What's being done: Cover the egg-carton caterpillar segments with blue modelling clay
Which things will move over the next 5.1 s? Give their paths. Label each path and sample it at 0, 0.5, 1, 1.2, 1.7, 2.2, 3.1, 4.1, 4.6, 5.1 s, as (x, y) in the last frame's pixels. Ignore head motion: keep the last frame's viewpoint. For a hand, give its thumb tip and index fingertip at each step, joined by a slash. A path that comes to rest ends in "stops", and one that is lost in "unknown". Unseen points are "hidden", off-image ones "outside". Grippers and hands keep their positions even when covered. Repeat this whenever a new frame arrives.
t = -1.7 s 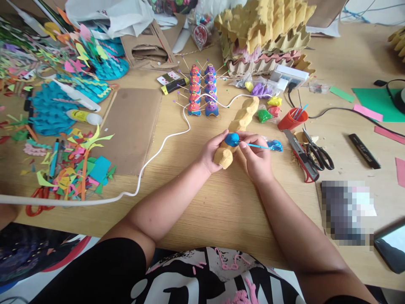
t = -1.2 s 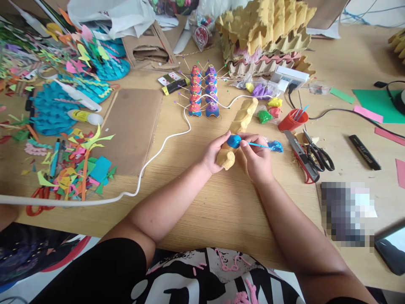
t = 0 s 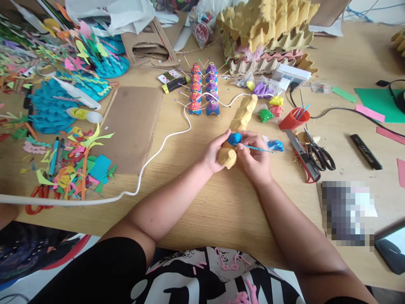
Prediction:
thin blue modelling tool: (255, 148) (256, 147) (258, 150) (258, 149) (261, 148) (256, 147) (259, 144) (259, 144) (268, 138) (258, 150)
left hand: (231, 129)/(236, 131) (231, 129)/(238, 133) (234, 127)/(237, 134) (236, 127)/(237, 135) (237, 128)/(238, 135) (238, 125)/(238, 134) (234, 124)/(237, 133) (232, 129)/(238, 134) (233, 128)/(239, 133) (229, 131)/(238, 130)
right hand: (237, 144)/(239, 146) (238, 143)/(240, 146) (240, 143)/(241, 146) (240, 143)/(242, 146) (241, 142)/(243, 146) (237, 144)/(241, 147) (245, 141)/(248, 145) (244, 140)/(246, 143) (262, 130)/(257, 133) (247, 139)/(245, 144)

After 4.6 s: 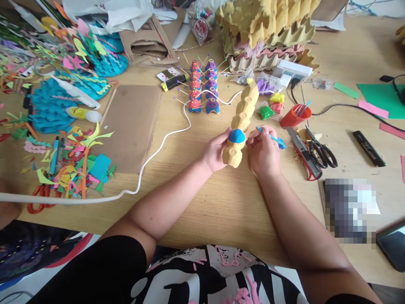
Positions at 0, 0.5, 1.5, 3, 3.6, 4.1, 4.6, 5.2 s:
thin blue modelling tool: (268, 135) (259, 147) (259, 139) stops
right hand: (263, 127)/(258, 131) (247, 136)/(246, 141) stops

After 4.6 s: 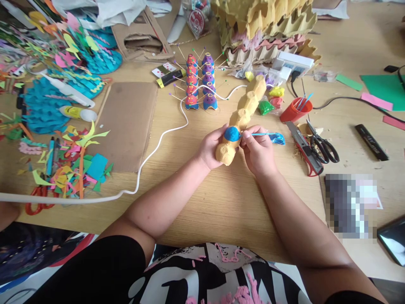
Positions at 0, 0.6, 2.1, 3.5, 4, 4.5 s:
thin blue modelling tool: (258, 134) (257, 134) (262, 143) (261, 148) (259, 147) (258, 146)
left hand: (228, 124)/(235, 128) (228, 124)/(236, 129) (227, 119)/(235, 126) (233, 125)/(239, 128) (236, 125)/(242, 131) (224, 114)/(238, 132)
right hand: (244, 130)/(247, 137) (243, 131)/(247, 137) (238, 131)/(244, 140) (232, 136)/(245, 141) (237, 135)/(245, 134) (237, 134)/(244, 131)

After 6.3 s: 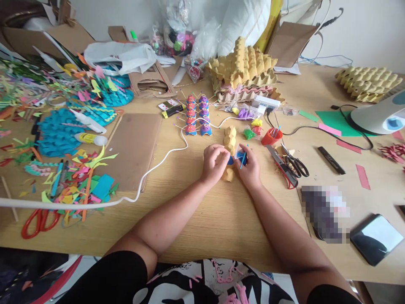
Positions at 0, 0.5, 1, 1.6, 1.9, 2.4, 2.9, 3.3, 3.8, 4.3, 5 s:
thin blue modelling tool: (243, 160) (240, 158) (239, 158) (238, 158) (238, 159) (238, 159) (239, 158) (238, 157) (238, 158) (244, 164) (246, 169)
right hand: (234, 156)/(236, 144) (233, 160)/(231, 148) (232, 159)/(229, 149) (233, 160)/(229, 150) (233, 159)/(229, 150) (233, 160)/(228, 150) (233, 159)/(229, 149) (232, 159)/(229, 149) (232, 160)/(228, 150) (230, 158)/(235, 161) (233, 157)/(236, 163)

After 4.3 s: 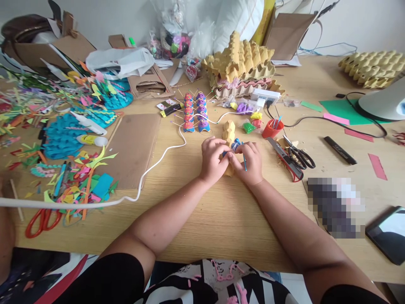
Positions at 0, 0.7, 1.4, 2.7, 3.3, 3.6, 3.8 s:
thin blue modelling tool: (244, 158) (246, 162) (244, 162) (246, 158) (250, 147) (250, 150) (249, 151)
left hand: (230, 151)/(230, 153) (225, 147)/(224, 150) (220, 144)/(219, 150) (225, 144)/(226, 144) (236, 153)/(234, 148) (239, 157)/(236, 150) (239, 157)/(235, 151)
right hand: (229, 152)/(235, 155) (232, 151)/(235, 158) (225, 156)/(227, 150) (234, 151)/(233, 152) (243, 146)/(244, 148) (239, 151)/(243, 148) (237, 151)/(242, 149)

